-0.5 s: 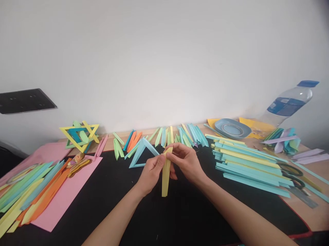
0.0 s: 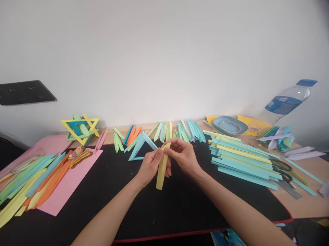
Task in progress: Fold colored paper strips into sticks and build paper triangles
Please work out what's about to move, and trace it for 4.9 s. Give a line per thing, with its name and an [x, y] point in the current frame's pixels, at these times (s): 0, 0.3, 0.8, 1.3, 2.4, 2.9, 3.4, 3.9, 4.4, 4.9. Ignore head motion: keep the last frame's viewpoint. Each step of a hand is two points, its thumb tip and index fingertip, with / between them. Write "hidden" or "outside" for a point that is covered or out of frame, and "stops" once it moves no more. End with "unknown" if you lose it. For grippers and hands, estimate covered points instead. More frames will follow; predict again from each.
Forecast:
yellow folded paper strip: [162, 167] [160, 167] [160, 169] [159, 169] [161, 171] [163, 169] [159, 169] [158, 174] stops
left hand: [164, 149]/[168, 164] [165, 150]/[167, 166] [165, 150]/[168, 167] [167, 151]/[168, 169] [162, 147]/[166, 162] [166, 151]/[168, 166] [161, 146]/[165, 159] [165, 150]/[166, 168] [165, 151]/[169, 162] [169, 155]/[168, 173]
right hand: [164, 149]/[166, 147] [164, 149]/[166, 147] [166, 146]/[165, 148] [164, 150]/[165, 148] [163, 149]/[162, 138] [165, 155]/[160, 139] [165, 144]/[162, 146] [163, 149]/[163, 152] [167, 146]/[165, 153] [166, 152]/[167, 155]

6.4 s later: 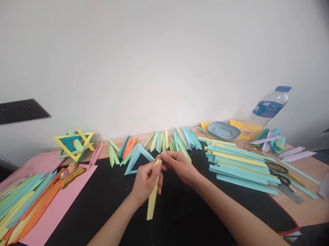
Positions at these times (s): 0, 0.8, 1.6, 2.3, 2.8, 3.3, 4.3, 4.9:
yellow folded paper strip: [153, 191] [152, 192] [153, 191] [153, 190] [147, 186] [147, 185] [153, 191] [160, 172]
left hand: [162, 163]/[165, 173] [163, 165]/[163, 177] [163, 164]/[164, 175] [162, 163]/[164, 174] [153, 157]/[156, 166] [154, 155]/[158, 163] [165, 162]/[166, 174] [162, 161]/[168, 166]
right hand: [161, 154]/[160, 165] [160, 160]/[161, 167] [161, 161]/[163, 168] [160, 157]/[162, 166] [158, 161]/[159, 170] [178, 183]/[169, 190] [158, 161]/[160, 161] [166, 149]/[166, 148]

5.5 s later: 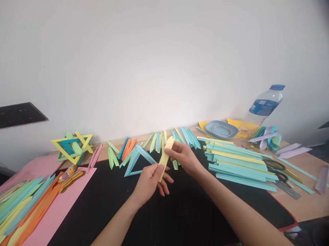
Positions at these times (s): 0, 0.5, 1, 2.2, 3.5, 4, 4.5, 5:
yellow folded paper strip: [165, 159] [167, 154] [165, 158] [168, 153] [164, 159] [163, 161] [161, 164] [163, 165]
left hand: [166, 164]/[170, 172] [163, 162]/[167, 167] [159, 160]/[164, 157] [157, 158]/[161, 155] [158, 160]/[160, 158] [157, 160]/[157, 157] stops
right hand: [164, 150]/[165, 149] [171, 142]/[170, 146] [168, 151]/[165, 153] [164, 156]/[163, 158] [164, 155]/[160, 156] [162, 157]/[162, 160] stops

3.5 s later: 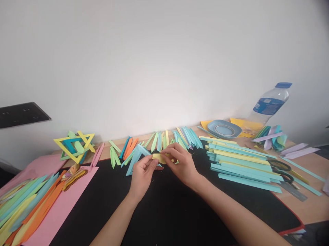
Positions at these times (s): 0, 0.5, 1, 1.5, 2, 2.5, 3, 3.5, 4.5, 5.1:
yellow folded paper strip: [166, 159] [165, 161] [163, 164] [164, 165] [166, 167] [168, 168] [171, 170] [172, 169] [176, 173] [179, 171]
left hand: [159, 159]/[161, 158] [159, 160]/[159, 157] [158, 160]/[157, 159] [160, 162]/[158, 158] [158, 161]/[158, 162] [158, 159]/[159, 164] [158, 160]/[157, 169] [157, 160]/[158, 170] [160, 162]/[161, 168] [162, 161]/[167, 166]
right hand: [165, 155]/[162, 155] [164, 156]/[164, 160] [162, 159]/[161, 161] [162, 158]/[163, 162] [161, 158]/[163, 163] [161, 158]/[164, 163] [162, 158]/[164, 161] [163, 156]/[166, 160] [161, 162]/[162, 162] [166, 152]/[165, 150]

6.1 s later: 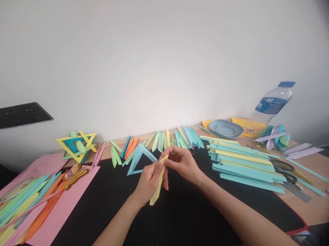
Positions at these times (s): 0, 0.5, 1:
yellow folded paper strip: [159, 181] [156, 185] [155, 189]

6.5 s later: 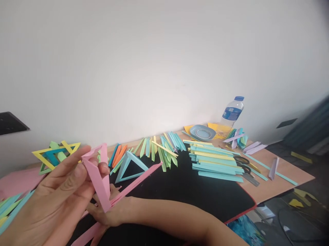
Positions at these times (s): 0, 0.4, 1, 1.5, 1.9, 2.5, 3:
pink paper triangle frame: [116, 192] [119, 193] [145, 201] [146, 203] [146, 203] [144, 191] [131, 160]
pink folded paper stick: hidden hidden [159, 171] [162, 169] [158, 180] [155, 164] [158, 145]

